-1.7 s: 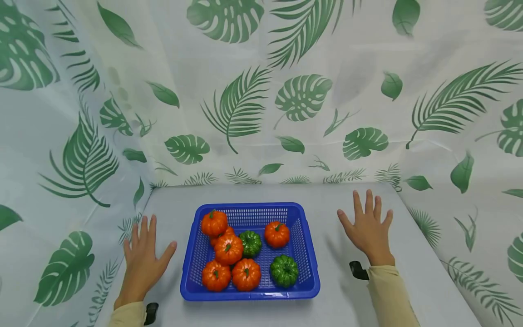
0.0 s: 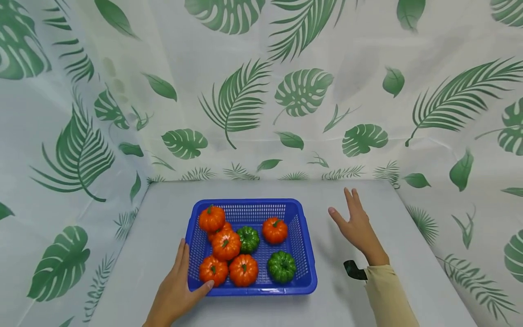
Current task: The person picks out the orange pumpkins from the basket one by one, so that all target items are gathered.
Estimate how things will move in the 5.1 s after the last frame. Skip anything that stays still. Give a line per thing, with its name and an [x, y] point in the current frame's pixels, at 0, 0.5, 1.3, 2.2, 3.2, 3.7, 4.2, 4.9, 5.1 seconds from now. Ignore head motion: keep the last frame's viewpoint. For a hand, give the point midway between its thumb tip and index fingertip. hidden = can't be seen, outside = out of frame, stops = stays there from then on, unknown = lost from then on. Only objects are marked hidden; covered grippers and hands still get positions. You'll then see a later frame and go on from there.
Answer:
right hand: [346, 199] [323, 197] [299, 204] [280, 218] [273, 228] [274, 230] [274, 228] [275, 221] [277, 218]

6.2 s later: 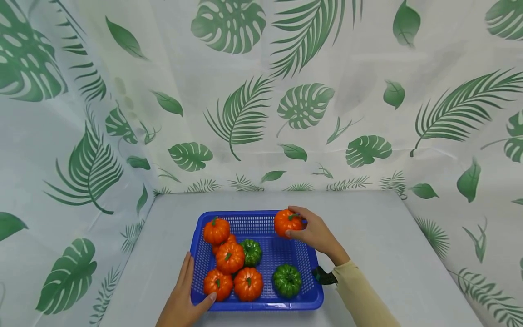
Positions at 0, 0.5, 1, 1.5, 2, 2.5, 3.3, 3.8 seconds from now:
small orange pumpkin: [288, 223] [302, 222] [320, 220] [334, 221] [335, 227] [331, 230] [330, 235] [329, 235]
right hand: [296, 219] [310, 217] [329, 215] [342, 217] [342, 224] [339, 227] stops

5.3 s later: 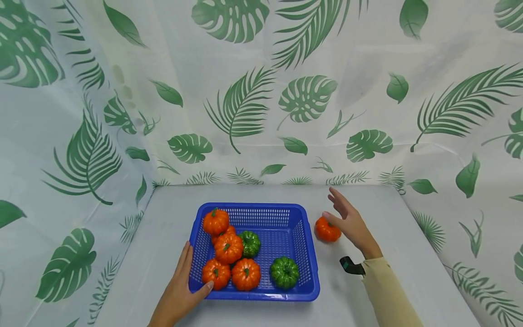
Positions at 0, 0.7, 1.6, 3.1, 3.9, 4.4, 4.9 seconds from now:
right hand: [334, 200] [305, 204] [270, 223] [243, 238] [235, 244] stops

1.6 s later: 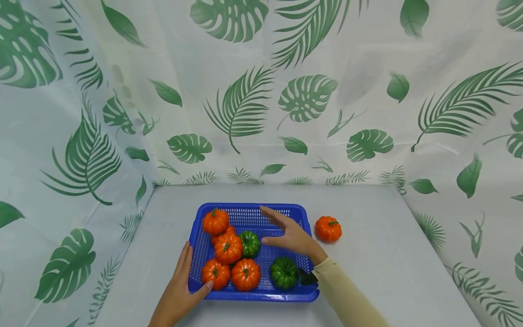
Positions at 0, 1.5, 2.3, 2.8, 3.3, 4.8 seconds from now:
small orange pumpkin: [228, 248] [228, 248] [228, 248] [228, 249] [228, 249] [262, 235]
right hand: [270, 223] [242, 238] [235, 244] [235, 246] [237, 246] [271, 232]

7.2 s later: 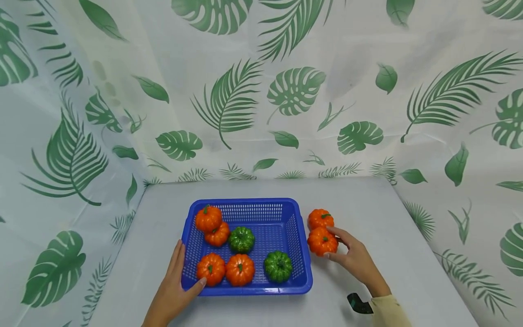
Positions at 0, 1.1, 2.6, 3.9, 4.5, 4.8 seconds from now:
right hand: [333, 240] [337, 247] [343, 220] [306, 204] [285, 203] [274, 205]

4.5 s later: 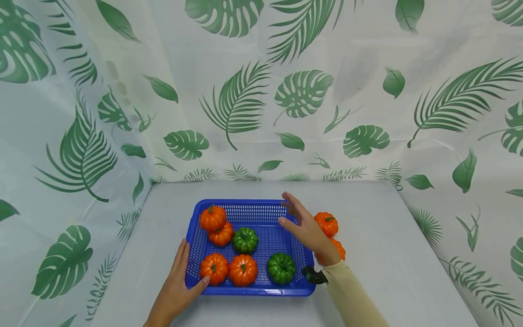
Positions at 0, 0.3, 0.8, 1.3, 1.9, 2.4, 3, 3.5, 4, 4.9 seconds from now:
right hand: [290, 205] [279, 206] [267, 205] [255, 207] [241, 208] [234, 209] [230, 209] [225, 211] [222, 214] [220, 215]

